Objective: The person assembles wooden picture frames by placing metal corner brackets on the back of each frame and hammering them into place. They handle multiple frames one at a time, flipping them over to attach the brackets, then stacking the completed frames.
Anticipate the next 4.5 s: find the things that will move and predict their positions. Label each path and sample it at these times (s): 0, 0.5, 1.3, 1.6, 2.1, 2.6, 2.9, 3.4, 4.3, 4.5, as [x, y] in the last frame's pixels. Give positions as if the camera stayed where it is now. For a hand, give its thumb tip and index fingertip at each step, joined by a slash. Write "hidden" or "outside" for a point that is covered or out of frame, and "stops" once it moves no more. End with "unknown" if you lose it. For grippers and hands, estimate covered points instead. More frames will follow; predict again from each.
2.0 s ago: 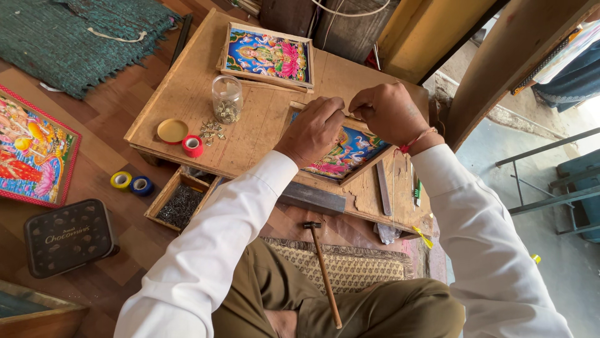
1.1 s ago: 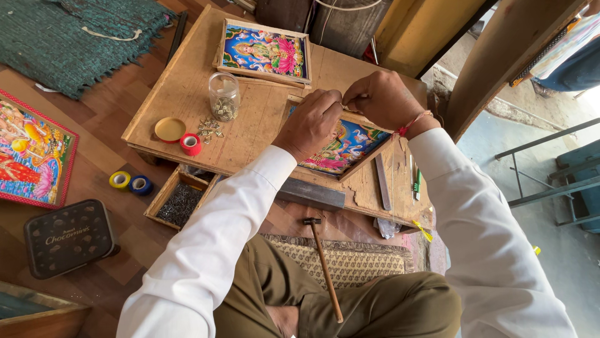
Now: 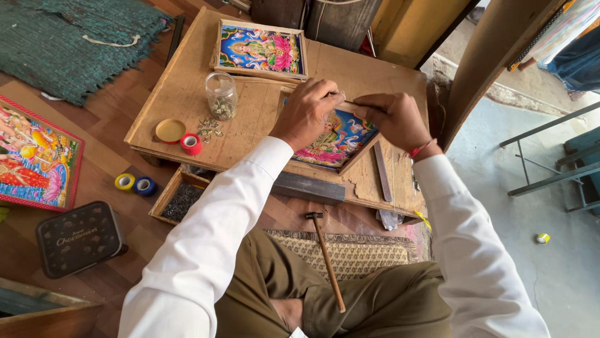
wooden picture frame with brown woodgrain back: [336, 134] [335, 135] [328, 119] [315, 121] [302, 140] stops
small wooden-handled hammer: [326, 258] [326, 258] [327, 258] [333, 267] [362, 226] [351, 225] [353, 226] [352, 226] [351, 219] [332, 223]
small triangular metal bracket: [345, 100] [345, 99] hidden hidden [302, 188] stops
left hand: [329, 103]/[341, 99] [329, 103]/[341, 99] [331, 81]/[334, 79] [314, 138]/[319, 136] [262, 173]/[266, 168] [179, 201]/[181, 196] [181, 210]/[185, 208] [232, 178]/[236, 173] [300, 179]/[300, 179] [297, 176]/[297, 176]
right hand: [360, 110]/[359, 98] [359, 111]/[358, 101] [316, 263]/[326, 242] [330, 286]/[326, 263] [357, 248]/[361, 227] [347, 247]/[345, 243] [348, 250]/[346, 244] [345, 247]/[342, 241] [348, 252]/[342, 247] [335, 256]/[329, 252]

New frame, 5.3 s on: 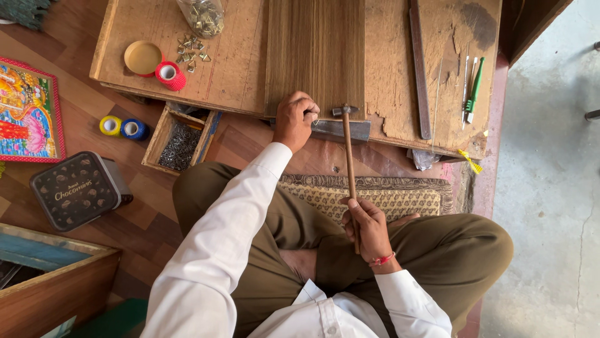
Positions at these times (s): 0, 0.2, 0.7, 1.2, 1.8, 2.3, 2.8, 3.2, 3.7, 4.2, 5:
wooden picture frame with brown woodgrain back: [315, 55] [316, 56] [316, 58] [315, 59] [315, 60] [316, 62] [316, 58] [315, 57] [316, 57] [314, 55] [377, 43]
small wooden-handled hammer: [351, 174] [347, 171] [347, 172] [347, 172] [347, 169] [353, 165] [348, 162] [348, 166] [360, 164] [385, 167] [372, 177]
left hand: [314, 113]/[314, 113] [314, 111]/[313, 111] [315, 110]/[316, 107] [314, 114]/[314, 114] [314, 114]/[315, 115] [314, 113]/[315, 115] [304, 109]/[307, 103] [306, 109]/[307, 102] [305, 110]/[307, 103] [312, 118]/[319, 117] [273, 29]/[275, 29]
right hand: [352, 201]/[342, 202] [349, 203]/[344, 199] [347, 202]/[345, 201] [346, 203]/[344, 201] [349, 204]/[356, 196] [355, 203]/[362, 192] [360, 201]/[366, 190] [364, 199]/[372, 188] [367, 197]/[372, 189] [382, 196]/[370, 192] [452, 118]/[436, 120]

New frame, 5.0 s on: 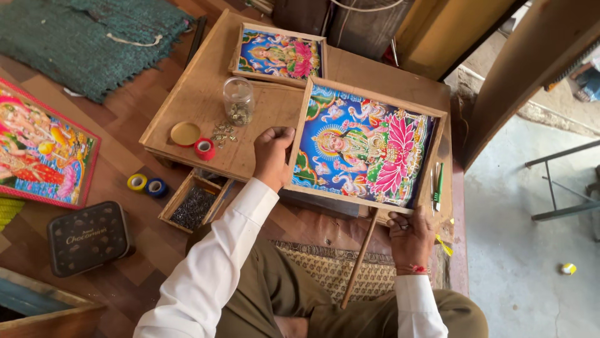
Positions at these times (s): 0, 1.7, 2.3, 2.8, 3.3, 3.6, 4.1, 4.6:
wooden picture frame with brown woodgrain back: [366, 147] hidden hidden hidden [289, 51] stops
wooden picture frame with reddish back: hidden outside outside outside [471, 182] [382, 160] [350, 157] [344, 146]
right hand: [424, 208]/[412, 208] outside outside outside [532, 235]/[523, 223] [414, 211]/[412, 197] [382, 145]/[394, 122] [407, 131]/[404, 118]

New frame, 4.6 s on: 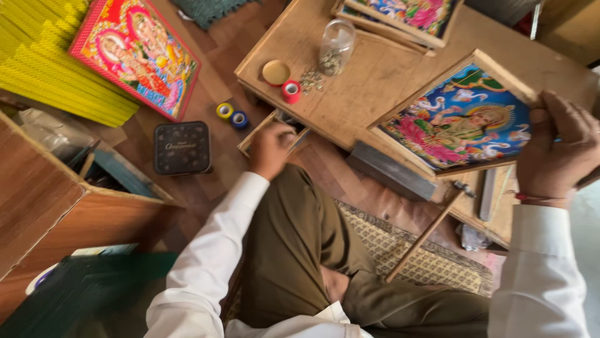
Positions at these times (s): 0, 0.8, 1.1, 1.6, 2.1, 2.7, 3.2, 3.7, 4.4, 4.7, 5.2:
wooden picture frame with reddish back: [457, 120] [439, 112] [445, 112] [454, 119] [467, 138] [458, 133] stops
small triangular metal bracket: hidden hidden hidden hidden [506, 92] [495, 93] [486, 94] [484, 92] [484, 88] stops
left hand: [293, 134]/[291, 129] [326, 101]/[327, 85] [329, 112]/[333, 111] [342, 91]/[343, 93] [512, 87]/[524, 74] [456, 108]/[477, 93] [464, 107]/[473, 97] [465, 98]/[475, 91] stops
right hand: [539, 121]/[542, 104] [499, 106]/[502, 93] [495, 101]/[502, 88] [500, 103]/[509, 81] [506, 104]/[514, 89] [505, 102]/[505, 96] [505, 99]/[506, 95] [506, 96]/[498, 94] [500, 86]/[488, 85] [503, 86]/[488, 83] [508, 83]/[492, 80]

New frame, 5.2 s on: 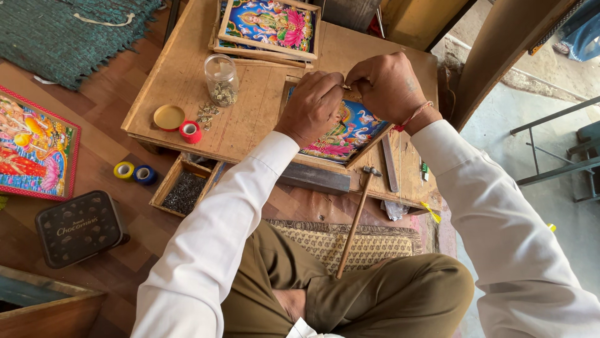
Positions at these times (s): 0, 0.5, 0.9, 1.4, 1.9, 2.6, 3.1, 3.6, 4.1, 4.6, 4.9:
wooden picture frame with reddish back: [341, 129] [342, 129] [341, 128] [340, 129] [340, 125] [345, 113] [314, 132] stops
small triangular metal bracket: [346, 87] [346, 88] [346, 88] [345, 87] [347, 85] [323, 150] [312, 179] stops
left hand: [335, 98]/[339, 94] [336, 100]/[339, 95] [335, 99]/[339, 94] [337, 98]/[340, 94] [337, 95]/[340, 90] [316, 108]/[323, 107] [279, 170]/[281, 169] [182, 196]/[190, 189] [185, 194]/[188, 191] [236, 172]/[237, 167] [305, 168]/[308, 167]
right hand: [361, 82]/[349, 82] [360, 82]/[348, 81] [361, 84]/[351, 80] [359, 83]/[349, 83] [361, 77]/[352, 73] [371, 122]/[363, 116] [332, 189]/[333, 182] [336, 202]/[347, 193] [325, 179]/[330, 173] [341, 238]/[352, 226] [347, 239]/[350, 232]

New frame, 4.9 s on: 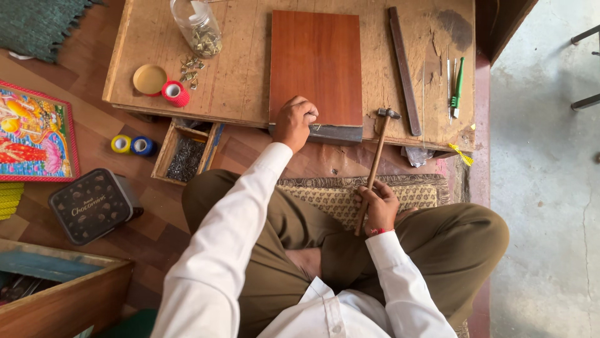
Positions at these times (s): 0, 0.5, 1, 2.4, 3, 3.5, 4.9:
wooden picture frame with reddish back: [316, 69] [317, 69] [315, 70] [315, 72] [315, 68] [314, 68] [405, 91]
small wooden-handled hammer: [374, 169] [372, 170] [351, 170] [347, 171] [346, 169] [368, 164] [367, 193]
left hand: [311, 116]/[314, 115] [313, 120]/[313, 120] [317, 123]/[316, 123] [307, 117]/[307, 115] [307, 119]/[308, 113] [309, 120]/[310, 115] [327, 55]/[320, 58]
right hand: [364, 188]/[368, 180] [365, 186]/[360, 186] [351, 202]/[348, 198] [353, 203]/[356, 198] [353, 201]/[356, 193] [370, 197]/[367, 191] [435, 178]/[411, 168]

